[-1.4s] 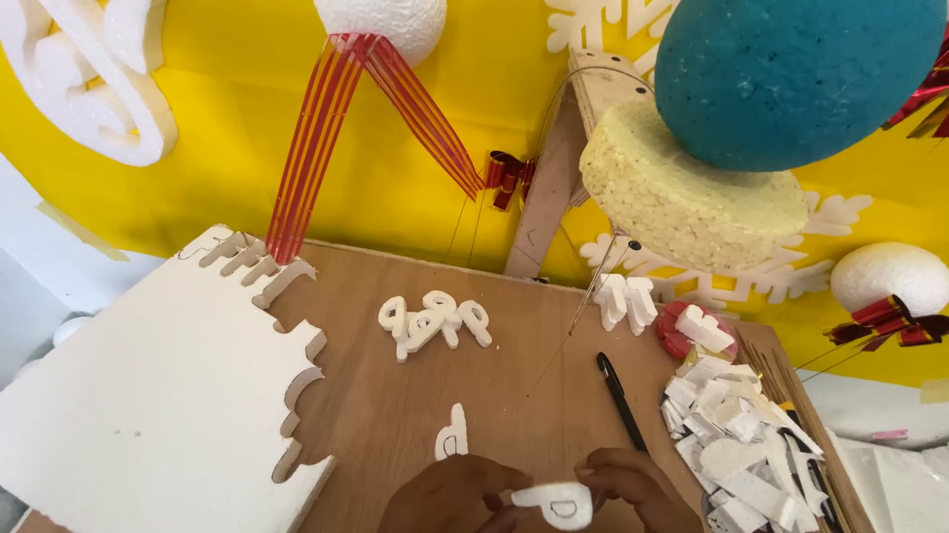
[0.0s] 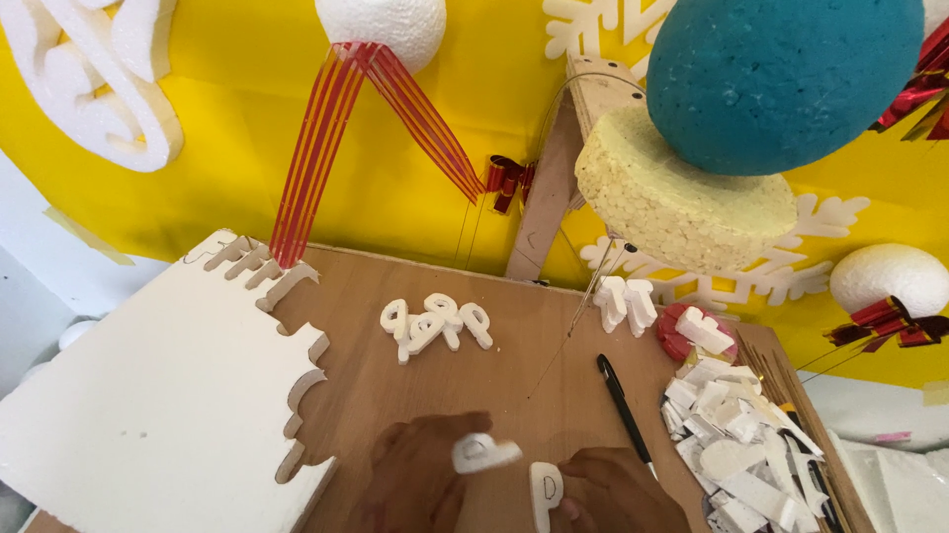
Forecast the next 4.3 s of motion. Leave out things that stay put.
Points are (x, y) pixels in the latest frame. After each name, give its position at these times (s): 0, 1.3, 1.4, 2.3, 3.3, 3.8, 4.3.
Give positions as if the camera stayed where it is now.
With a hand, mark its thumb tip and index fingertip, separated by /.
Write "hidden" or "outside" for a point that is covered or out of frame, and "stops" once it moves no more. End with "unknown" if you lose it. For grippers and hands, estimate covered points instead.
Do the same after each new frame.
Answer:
white foam letter P: (546, 489) (556, 428) (551, 413) (544, 396) stops
white foam letter P: (482, 453) (516, 501) stops
left hand: (457, 477)/(465, 454) (511, 509)/(511, 481) (503, 512)/(508, 482) (487, 503)/(482, 445) (486, 509)/(484, 443) stops
right hand: (564, 494)/(560, 466) (567, 445)/(554, 420) (568, 429)/(548, 410) (556, 413)/(542, 402) stops

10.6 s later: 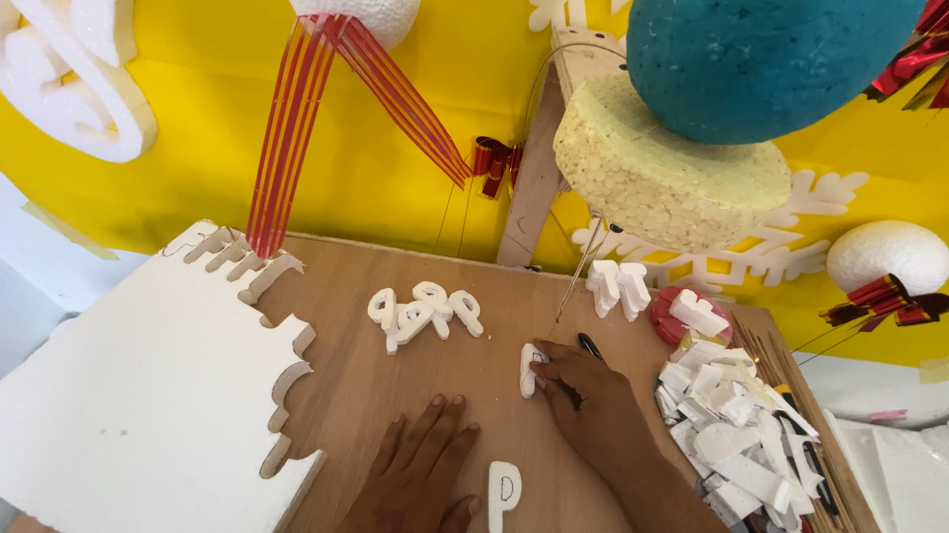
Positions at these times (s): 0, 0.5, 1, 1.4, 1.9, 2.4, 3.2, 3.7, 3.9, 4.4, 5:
white foam letter P: (529, 367) (530, 367) (529, 364) (529, 364) (530, 363) (529, 362) (533, 356) (566, 438) (543, 487) (529, 484) (547, 480)
left hand: (475, 498)/(475, 429) (475, 498)/(475, 428) (478, 497)/(475, 428) (476, 496)/(475, 428) (481, 494)/(475, 427) (477, 496)/(474, 428) (478, 497)/(476, 428) (499, 487)/(501, 445) (518, 499)/(521, 466) (523, 517)/(516, 467) (496, 478)/(511, 455)
right hand: (544, 381)/(532, 370) (544, 381)/(530, 372) (543, 378)/(531, 369) (544, 378)/(530, 368) (543, 379)/(530, 369) (544, 377)/(530, 367) (546, 370)/(535, 359) (574, 456)/(586, 408) (564, 468)/(582, 495) (540, 511)/(547, 502) (566, 477)/(604, 490)

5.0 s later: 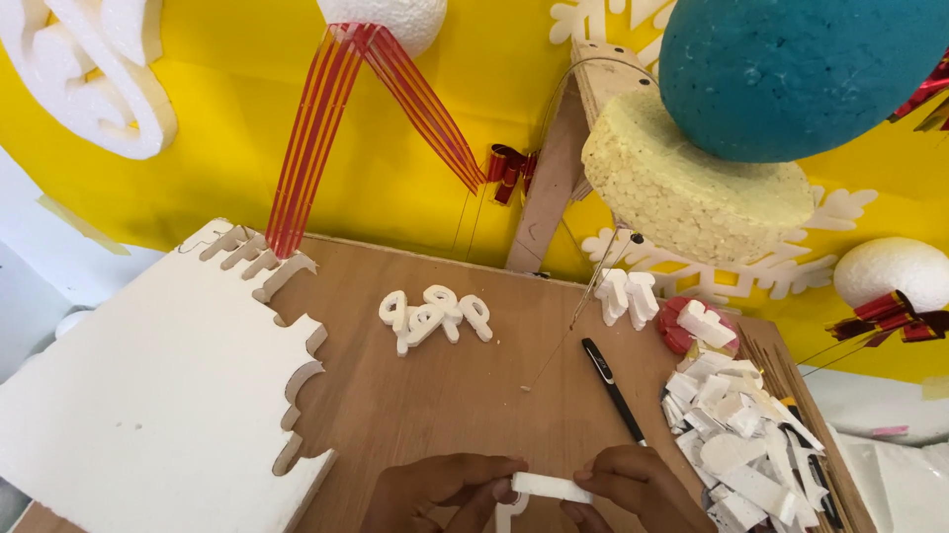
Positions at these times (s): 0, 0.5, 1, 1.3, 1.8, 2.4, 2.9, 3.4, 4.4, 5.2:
white foam letter P: (552, 487) (558, 498) (549, 504) (544, 504) (576, 453) (576, 454) (575, 452) (584, 455) (584, 455) (557, 418)
left hand: (503, 483)/(518, 461) (524, 494)/(527, 488) (515, 487)/(515, 485) (515, 492)/(514, 482) (492, 482)/(495, 445) (523, 400)/(523, 390) (518, 409)/(520, 412) (591, 492)/(593, 491) (509, 412)/(500, 424) (497, 402)/(508, 396)
right hand: (569, 484)/(608, 498) (551, 470)/(587, 495) (545, 476)/(580, 508) (544, 487)/(556, 517) (563, 460)/(569, 423) (553, 466)/(559, 425) (554, 463)/(560, 424) (591, 490)/(588, 487) (730, 417)/(732, 402) (544, 428)/(540, 407)

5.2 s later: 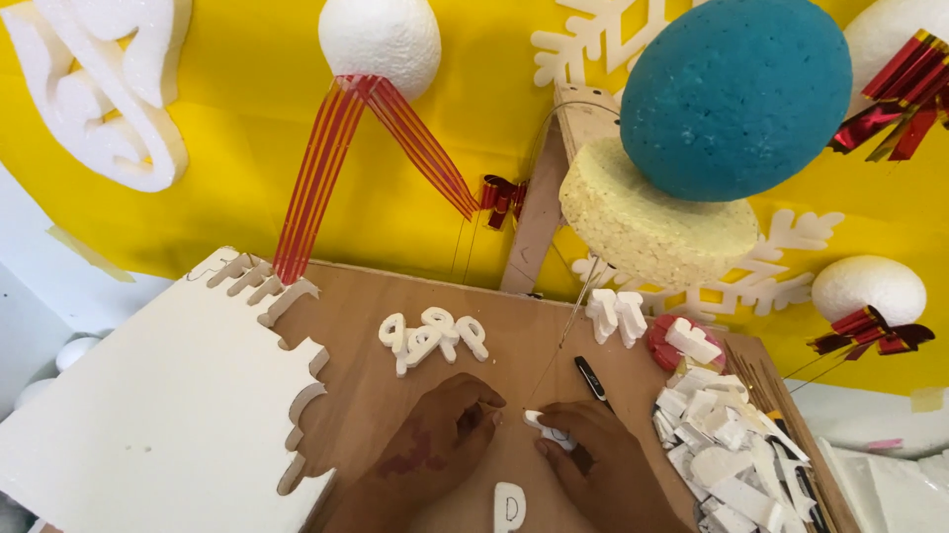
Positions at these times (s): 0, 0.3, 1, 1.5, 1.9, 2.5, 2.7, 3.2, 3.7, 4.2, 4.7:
white foam letter P: (550, 431) (551, 429) (550, 426) (551, 426) (551, 425) (564, 431) (562, 441) (551, 459) (554, 457) (548, 471) (541, 463)
left hand: (493, 417)/(503, 411) (490, 419)/(503, 413) (492, 420)/(499, 418) (491, 421)/(500, 420) (493, 419)/(497, 423) (491, 420)/(501, 418) (502, 444)/(519, 429) (517, 442)/(520, 440) (480, 427)/(482, 434) (519, 459)/(516, 466) (519, 464)/(511, 461)
right hand: (539, 441)/(535, 421) (540, 439)/(536, 418) (539, 439)/(534, 413) (540, 437)/(534, 411) (539, 437)/(536, 412) (548, 437)/(550, 412) (558, 451)/(556, 425) (531, 477)/(537, 442) (543, 471)/(541, 436) (521, 493)/(526, 452) (530, 494)/(537, 448)

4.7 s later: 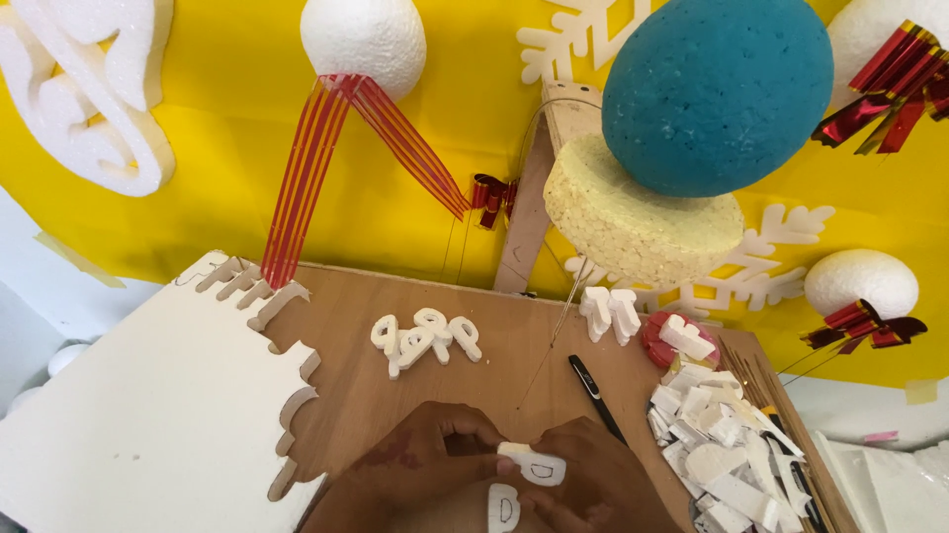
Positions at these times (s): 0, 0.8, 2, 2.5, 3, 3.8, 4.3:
white foam letter P: (535, 465) (539, 456) (538, 377) (524, 375) (517, 375) (521, 389) (520, 391)
left hand: (514, 467)/(506, 463) (514, 467)/(516, 452) (472, 401)/(494, 382) (491, 396)/(499, 351) (505, 404)/(507, 360) (509, 418)/(513, 368) (508, 420)/(513, 370)
right hand: (526, 496)/(532, 450) (544, 476)/(539, 436) (567, 422)/(541, 384) (558, 405)/(524, 380) (549, 401)/(516, 380) (539, 397)/(528, 371) (538, 400)/(529, 373)

